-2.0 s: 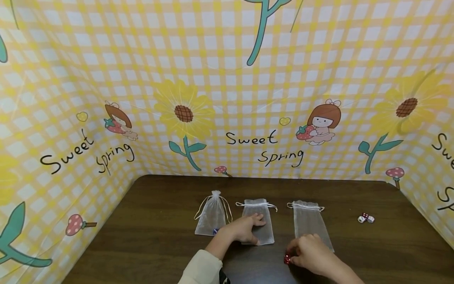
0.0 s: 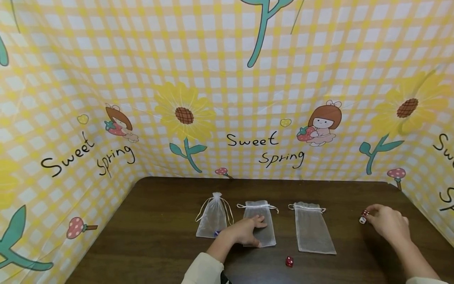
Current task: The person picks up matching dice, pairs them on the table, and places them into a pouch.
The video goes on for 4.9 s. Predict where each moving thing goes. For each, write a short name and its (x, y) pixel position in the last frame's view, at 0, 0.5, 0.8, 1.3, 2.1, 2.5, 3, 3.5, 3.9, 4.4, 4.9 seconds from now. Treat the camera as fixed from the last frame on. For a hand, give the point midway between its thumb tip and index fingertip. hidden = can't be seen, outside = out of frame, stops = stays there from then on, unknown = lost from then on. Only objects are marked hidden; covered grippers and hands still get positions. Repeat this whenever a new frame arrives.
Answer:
red die: (365, 213) (347, 218) (334, 221) (317, 237) (300, 258) (299, 261) stops
sheer white drawstring pouch: (259, 223) (259, 223) (259, 223) (259, 223) (259, 223) (259, 223) (259, 223) (259, 221) (259, 219) (262, 219) (272, 226)
right hand: (355, 212) (337, 218) (324, 222) (307, 237) (290, 256) (291, 260) (292, 257) (293, 253) (295, 250) (292, 243) (286, 227)

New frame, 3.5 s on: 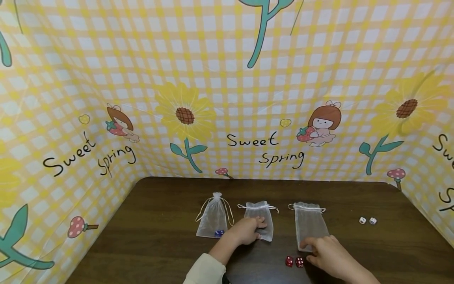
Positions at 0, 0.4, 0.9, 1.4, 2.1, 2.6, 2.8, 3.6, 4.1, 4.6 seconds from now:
sheer white drawstring pouch: (259, 221) (259, 219) (261, 219) (272, 225) (279, 234) (286, 219) (286, 217) (276, 234) (273, 239) (261, 236)
left hand: (256, 230) (254, 228) (258, 224) (268, 233) (277, 245) (269, 234) (257, 219) (256, 216) (256, 223) (251, 218)
right hand: (293, 253) (295, 250) (292, 242) (286, 227) (282, 225) (291, 213) (293, 213) (279, 233) (278, 232) (285, 244)

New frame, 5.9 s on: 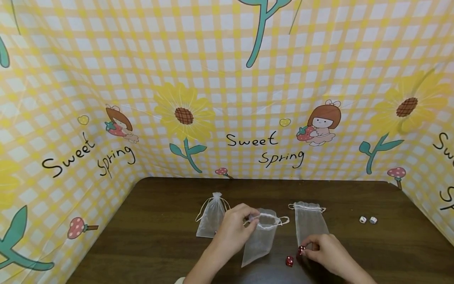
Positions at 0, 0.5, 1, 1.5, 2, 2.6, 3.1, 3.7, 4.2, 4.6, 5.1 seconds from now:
red die: (302, 250) (298, 225) (288, 214) (274, 219) (266, 230) (257, 243) (254, 242) (256, 244) stops
right hand: (292, 248) (289, 224) (279, 213) (266, 219) (267, 219) (277, 230) (279, 240) (279, 255) (280, 258) (280, 261) (281, 254)

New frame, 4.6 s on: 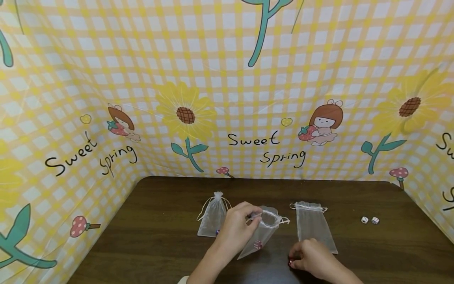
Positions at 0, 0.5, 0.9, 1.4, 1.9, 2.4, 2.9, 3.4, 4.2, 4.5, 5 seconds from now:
red die: (291, 262) (294, 255) (299, 235) (297, 217) (284, 215) (277, 221) (267, 244) (264, 244) (266, 246) (265, 245) (281, 247)
red die: (258, 245) (257, 245) (259, 248) (260, 250) (261, 252) (262, 251) (264, 248) (261, 248) (263, 249) (260, 250) (277, 252)
sheer white drawstring pouch: (261, 231) (260, 232) (262, 234) (265, 237) (266, 239) (265, 240) (267, 236) (266, 236) (267, 237) (266, 236) (273, 239)
right hand: (281, 261) (282, 254) (288, 234) (286, 218) (274, 216) (268, 221) (272, 222) (282, 214) (282, 231) (283, 235) (293, 226)

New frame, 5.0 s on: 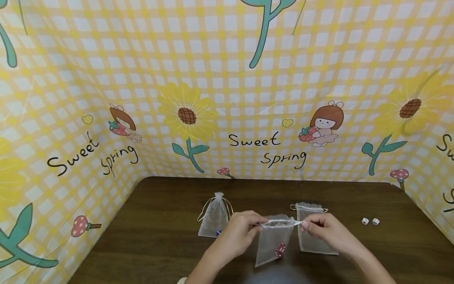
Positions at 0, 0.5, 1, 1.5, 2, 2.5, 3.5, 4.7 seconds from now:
red die: (282, 247) (307, 240) (292, 243) (283, 235) (286, 232) (275, 229) (277, 236) hidden
red die: (278, 252) (308, 245) (289, 248) (279, 238) (281, 234) (271, 231) (276, 241) hidden
sheer white drawstring pouch: (274, 239) (294, 233) (284, 233) (277, 223) (276, 220) (269, 218) (267, 225) (267, 224)
left hand: (258, 223) (260, 217) (264, 217) (251, 205) (241, 202) (232, 202) (225, 209) (278, 196)
right hand: (294, 226) (301, 219) (299, 219) (302, 215) (307, 209) (310, 208) (292, 208) (315, 207)

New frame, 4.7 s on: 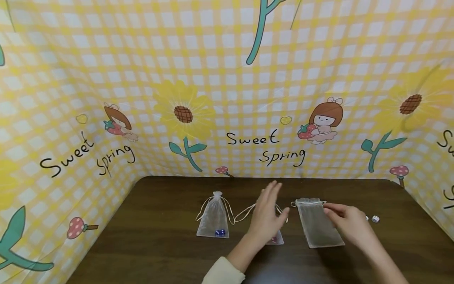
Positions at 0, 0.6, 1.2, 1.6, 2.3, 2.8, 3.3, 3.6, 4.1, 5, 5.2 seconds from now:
white die: (375, 219) (375, 219) (375, 219) (376, 218) (378, 219) (355, 238) (333, 270) (331, 273) (331, 275) (331, 279) (331, 279)
left hand: (276, 195) (320, 218) (308, 236) stops
right hand: (314, 206) (367, 209) unknown

